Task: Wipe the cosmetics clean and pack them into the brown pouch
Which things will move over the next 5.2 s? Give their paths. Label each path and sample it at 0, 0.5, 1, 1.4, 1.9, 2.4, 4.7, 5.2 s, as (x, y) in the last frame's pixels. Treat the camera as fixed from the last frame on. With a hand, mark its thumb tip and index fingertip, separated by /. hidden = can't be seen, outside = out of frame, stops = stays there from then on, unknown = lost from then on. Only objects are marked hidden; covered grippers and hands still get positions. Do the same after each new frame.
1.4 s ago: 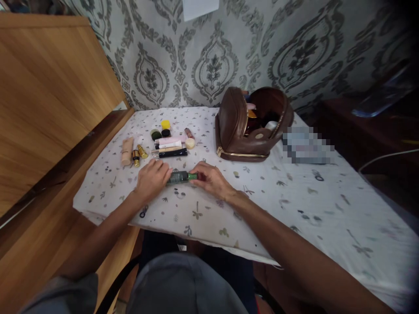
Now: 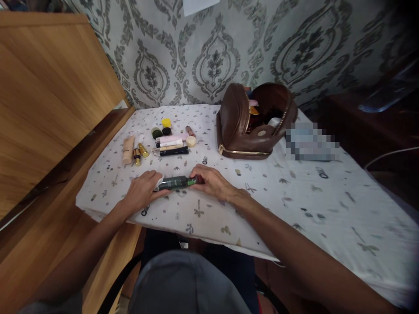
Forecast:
dark green bottle: (175, 183) (181, 186) (172, 187) (181, 173) (178, 175) (207, 163) (248, 109) (246, 116)
white wipe: (158, 183) (180, 180) (154, 188) (169, 172) (167, 173) (186, 165) (251, 102) (257, 103)
left hand: (171, 189)/(160, 183) (187, 194)/(177, 182) (165, 196)/(155, 188) (179, 179)/(172, 168) (175, 183)/(174, 173) (203, 169)/(196, 160) (259, 96)/(253, 98) (258, 102)/(253, 95)
right hand: (191, 186)/(191, 182) (190, 188)/(188, 184) (190, 188)/(187, 184) (196, 177)/(193, 173) (195, 176)/(189, 172) (230, 158)/(226, 155) (255, 97)/(242, 97) (247, 95)/(250, 92)

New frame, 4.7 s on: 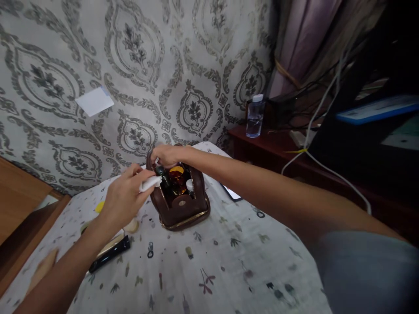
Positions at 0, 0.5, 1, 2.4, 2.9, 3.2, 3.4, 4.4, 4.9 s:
white wipe: (151, 183) (165, 173) (160, 168) (106, 223) (107, 241) (108, 251) (109, 259) (104, 280) (104, 281)
left hand: (153, 179)/(154, 176) (164, 174)/(161, 167) (159, 169)/(156, 164) (117, 218)/(116, 215) unknown

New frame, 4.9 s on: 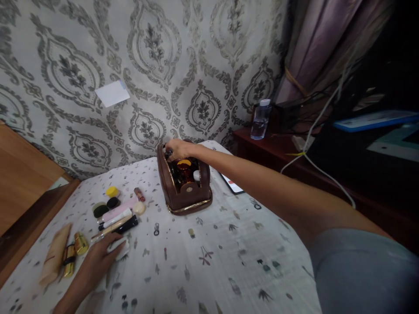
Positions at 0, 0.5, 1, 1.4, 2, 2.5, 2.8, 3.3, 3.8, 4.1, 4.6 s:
white wipe: (118, 249) (88, 222) (96, 208) (99, 222) (104, 245) (116, 258) (145, 253) (100, 252) (139, 259) stops
pink tube: (119, 210) (119, 210) (119, 210) (124, 207) (122, 228) (134, 264) (148, 255) (127, 262) (100, 270) (123, 261) (107, 267)
left hand: (125, 239)/(125, 238) (95, 216)/(98, 211) (100, 207)/(106, 200) (118, 213)/(117, 208) (105, 247)/(110, 236) (113, 263)/(120, 242) (140, 258)/(144, 250) (96, 256)/(102, 244) (141, 265)/(144, 253) (107, 256)/(113, 253) (136, 268)/(145, 255)
right hand: (170, 161)/(169, 155) (161, 157)/(162, 164) (141, 250)/(146, 258) (134, 255)/(141, 260) (139, 254)/(141, 227) (144, 270)/(142, 254) (146, 267)/(149, 256) (146, 267)/(138, 255) (140, 266)/(147, 271) (136, 262)/(142, 265) (145, 256)/(149, 268)

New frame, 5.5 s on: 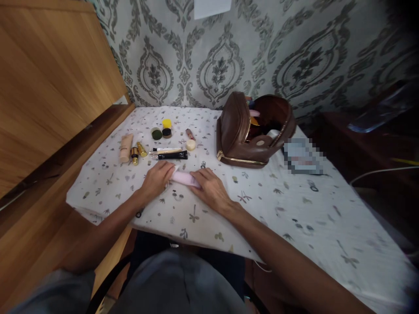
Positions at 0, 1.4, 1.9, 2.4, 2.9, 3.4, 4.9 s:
white wipe: hidden (178, 173) (190, 187) (179, 180) (169, 174) hidden hidden
pink tube: (183, 178) (177, 200) (191, 185) (161, 175) (178, 183) (169, 180) (172, 186)
left hand: (173, 168)/(175, 170) (183, 169)/(187, 164) (183, 191)/(199, 183) (189, 183)/(190, 186) (170, 172)/(172, 172) (153, 168)/(157, 171) (164, 172)/(161, 179)
right hand: (190, 184)/(187, 175) (184, 191)/(187, 196) (194, 192)/(185, 169) (185, 195)/(182, 169) (183, 190)/(182, 168) (184, 189)/(178, 180) (185, 193)/(188, 188)

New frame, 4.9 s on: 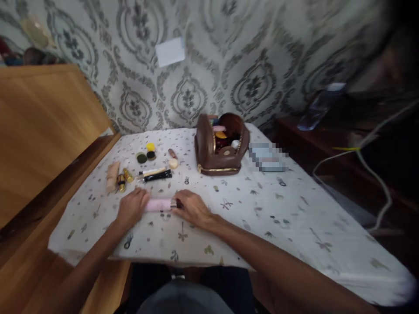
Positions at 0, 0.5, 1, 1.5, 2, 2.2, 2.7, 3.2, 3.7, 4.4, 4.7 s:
white wipe: hidden hidden (212, 182) (221, 190) (208, 178) (203, 173) (211, 179) (212, 183) stops
pink tube: (158, 205) (167, 185) (227, 175) (240, 186) (245, 153) (275, 110) (224, 122) (218, 132) (216, 133) (216, 131) (216, 127)
right hand: (172, 210)/(174, 204) (184, 205)/(186, 197) (217, 191)/(219, 185) (242, 184)/(236, 174) (258, 147)/(250, 146) (290, 100)/(284, 106) (225, 115)/(232, 120) (224, 126)/(227, 129) (220, 124)/(222, 128) (220, 123)/(221, 124) (228, 119)/(227, 127)

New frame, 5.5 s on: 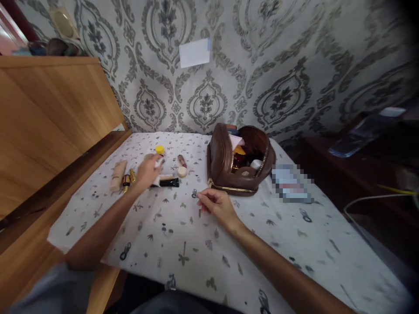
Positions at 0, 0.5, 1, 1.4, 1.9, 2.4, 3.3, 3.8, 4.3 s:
white wipe: (159, 163) (142, 157) (175, 204) (183, 199) (177, 206) (179, 202) (178, 197) (180, 195) (173, 198)
round dark green jar: (152, 158) (148, 158) (188, 205) (190, 209) (186, 210) (182, 206) stops
left hand: (162, 165)/(164, 160) (149, 160)/(145, 153) (183, 199)/(184, 195) (189, 194)/(188, 201) (185, 188)/(191, 195) (186, 187)/(185, 191) (183, 187)/(181, 193) (185, 185)/(183, 191) (175, 186)/(179, 181)
right hand: (194, 193)/(199, 202) (180, 203)/(181, 208) (179, 210)/(181, 197) (182, 211)/(184, 205) (179, 217)/(180, 201) (186, 218)/(188, 198) (253, 197)/(246, 186) (247, 199)/(241, 181) (177, 213)/(178, 198)

